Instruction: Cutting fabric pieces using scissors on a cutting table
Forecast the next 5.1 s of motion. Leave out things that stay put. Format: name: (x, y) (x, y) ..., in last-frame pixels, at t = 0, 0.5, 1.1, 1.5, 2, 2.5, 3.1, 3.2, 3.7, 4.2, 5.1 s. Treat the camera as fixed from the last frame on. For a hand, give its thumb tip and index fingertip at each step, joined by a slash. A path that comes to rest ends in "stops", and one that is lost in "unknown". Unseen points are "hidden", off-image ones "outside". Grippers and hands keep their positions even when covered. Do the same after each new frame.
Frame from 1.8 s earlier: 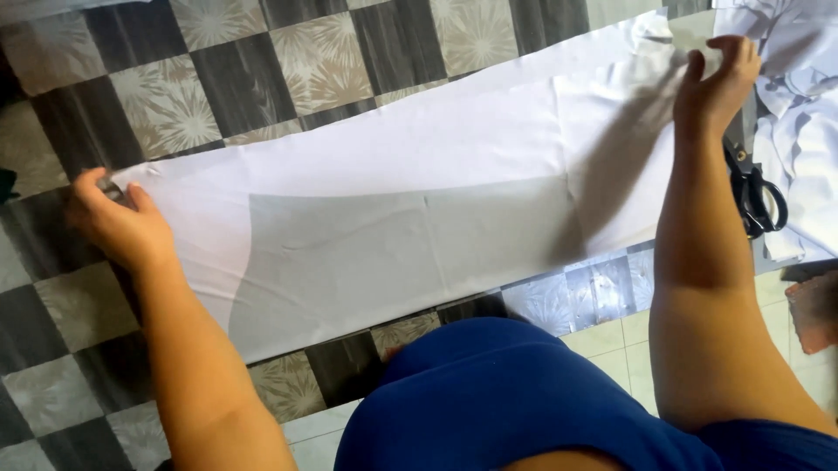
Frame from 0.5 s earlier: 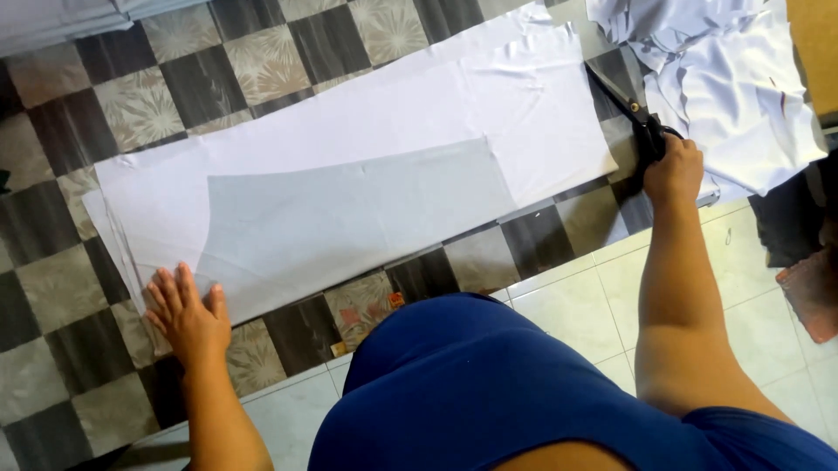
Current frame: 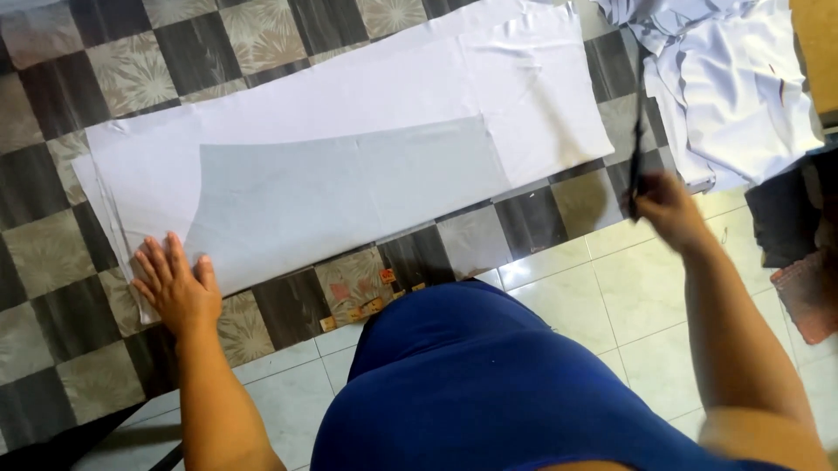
black tailor's scissors: (638, 141) (524, 271) (566, 285) (548, 267) (540, 247) (540, 245) (540, 249) (539, 247) (527, 221) (525, 217) (516, 194)
left hand: (203, 259)/(169, 234) (174, 289)/(138, 275) (154, 303)/(123, 288) stops
right hand: (633, 201)/(638, 181) (550, 316)/(533, 301) (582, 312)/(571, 315) (567, 300)/(554, 297) (555, 278)/(547, 273) (556, 275)/(551, 274) (559, 281)/(552, 278) (559, 277)/(549, 275) (546, 252)/(539, 254) (539, 245)/(539, 250) (526, 216)/(527, 225)

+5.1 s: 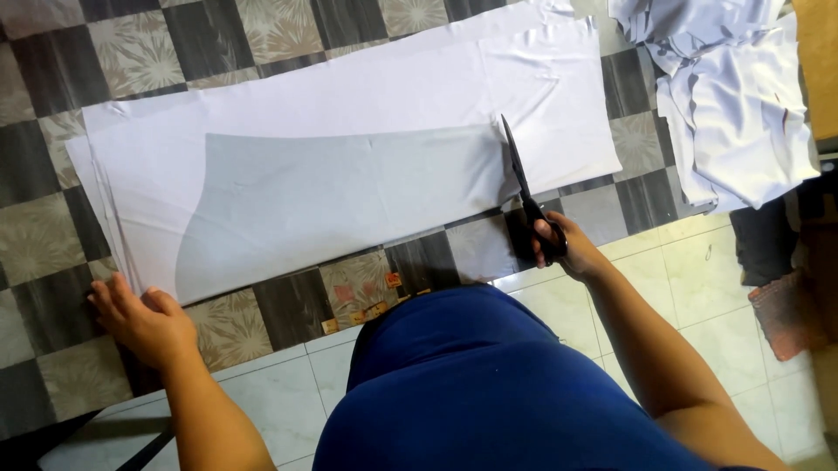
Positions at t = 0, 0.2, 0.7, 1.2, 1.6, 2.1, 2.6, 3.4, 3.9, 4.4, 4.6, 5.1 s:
black tailor's scissors: (528, 199) (527, 196) (523, 197) (518, 170) (516, 170) (507, 130) (505, 126) (493, 85) (442, 149) (449, 178) stops
rectangular white fabric offcut: hidden hidden hidden hidden hidden hidden hidden (547, 87) (547, 87) (547, 87) (547, 96) (619, 158)
right hand: (537, 222)/(535, 230) (536, 220)/(534, 228) (526, 224)/(536, 232) (527, 187)/(528, 202) (514, 191)/(523, 199) (515, 145)/(513, 168) (512, 138)/(510, 158) (496, 97)/(502, 119) (465, 199)/(480, 173) (521, 193)/(508, 187) (559, 187)/(551, 178) (756, 158)/(759, 156)

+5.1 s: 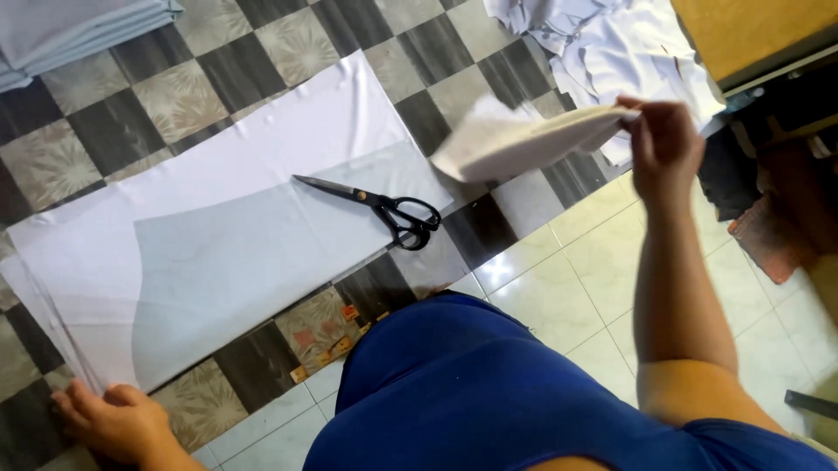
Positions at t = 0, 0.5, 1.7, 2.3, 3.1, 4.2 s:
black tailor's scissors: (377, 204) (377, 204) (380, 202) (384, 151) (392, 122) (351, 358)
large white fabric with grey panel: (236, 226) (236, 226) (236, 226) (226, 236) (278, 205) (326, 179)
rectangular white fabric offcut: (524, 141) outside hidden hidden hidden hidden
left hand: (110, 392)/(73, 385) (105, 396)/(70, 386) (117, 393)/(78, 389) (121, 369)/(91, 350) (204, 284)/(178, 253) (240, 312)/(236, 300)
right hand: (629, 113)/(631, 110) outside (418, 233)/(424, 215) (407, 202)/(419, 186) (421, 158)/(421, 132) (377, 383)/(380, 367)

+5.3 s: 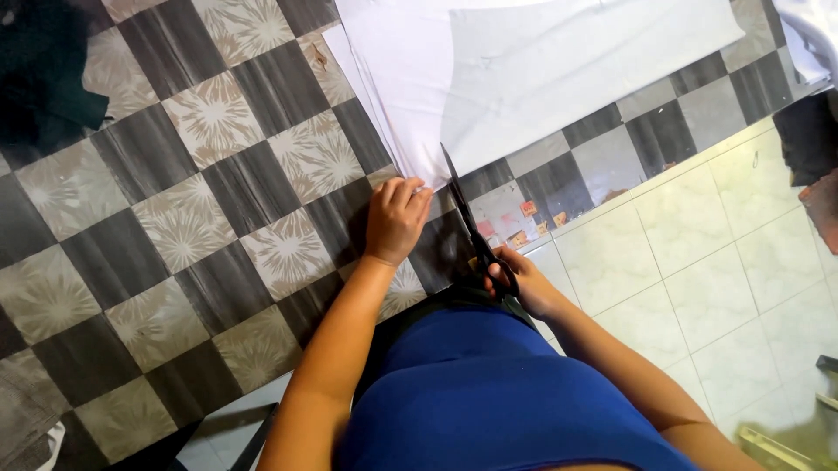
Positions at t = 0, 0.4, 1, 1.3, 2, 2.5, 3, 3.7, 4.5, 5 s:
black tailor's scissors: (477, 235) (475, 233) (471, 234) (470, 229) (470, 235) (461, 235) (452, 241) (453, 231) (439, 210) (433, 208)
right hand: (487, 267)/(482, 267) (487, 266)/(482, 266) (483, 266)/(477, 267) (483, 263)/(478, 263) (475, 267)/(473, 270) (463, 265)/(462, 271) (452, 270)/(453, 275) (455, 264)/(453, 269) (431, 239)/(431, 248) (424, 238)/(425, 245)

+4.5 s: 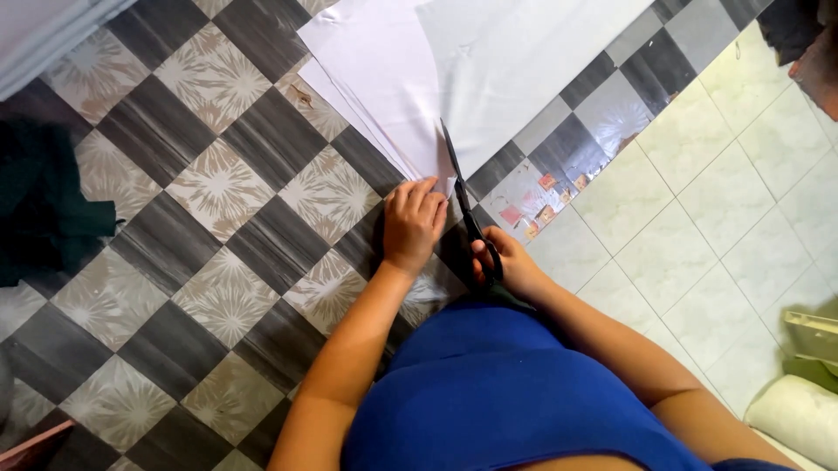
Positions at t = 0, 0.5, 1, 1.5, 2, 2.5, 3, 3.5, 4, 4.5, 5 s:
black tailor's scissors: (467, 212) (460, 211) (453, 180) (449, 180) (447, 181) (447, 158) (445, 157) (449, 159) (455, 133) (455, 131) (462, 133)
right hand: (470, 243)/(470, 249) (462, 243)/(463, 249) (456, 210)/(452, 223) (449, 208)/(444, 222) (449, 207)/(446, 220) (448, 177)/(445, 200) (447, 180)/(444, 200) (452, 178)/(447, 195) (459, 149)/(457, 166) (462, 147)/(460, 168) (465, 152)/(468, 165)

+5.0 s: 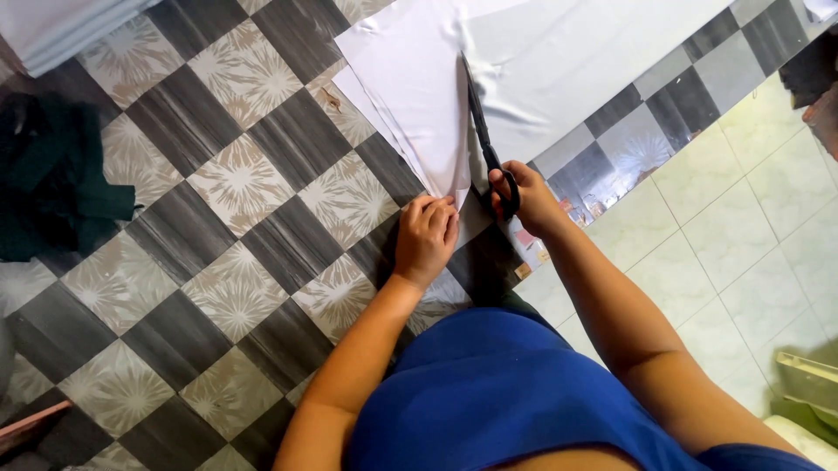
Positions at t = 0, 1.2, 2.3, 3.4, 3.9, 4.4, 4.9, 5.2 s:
black tailor's scissors: (488, 149) (490, 119) (480, 66) (571, 222) (525, 235) (493, 226) (459, 218) (452, 215)
tapered white fabric offcut: hidden hidden (415, 93) (380, 193) (371, 188) (364, 199) (359, 203) (358, 207)
left hand: (456, 213)/(454, 214) (456, 213)/(454, 213) (459, 214)/(455, 216) (386, 265)/(378, 259) (406, 221)/(403, 223) (404, 225)/(401, 226) stops
right hand: (490, 169)/(491, 181) (489, 141)/(495, 153) (481, 71)/(486, 96) (599, 233)/(592, 234) (543, 246)/(548, 252) (509, 249)/(510, 240) (480, 237)/(480, 234) (470, 237)/(472, 229)

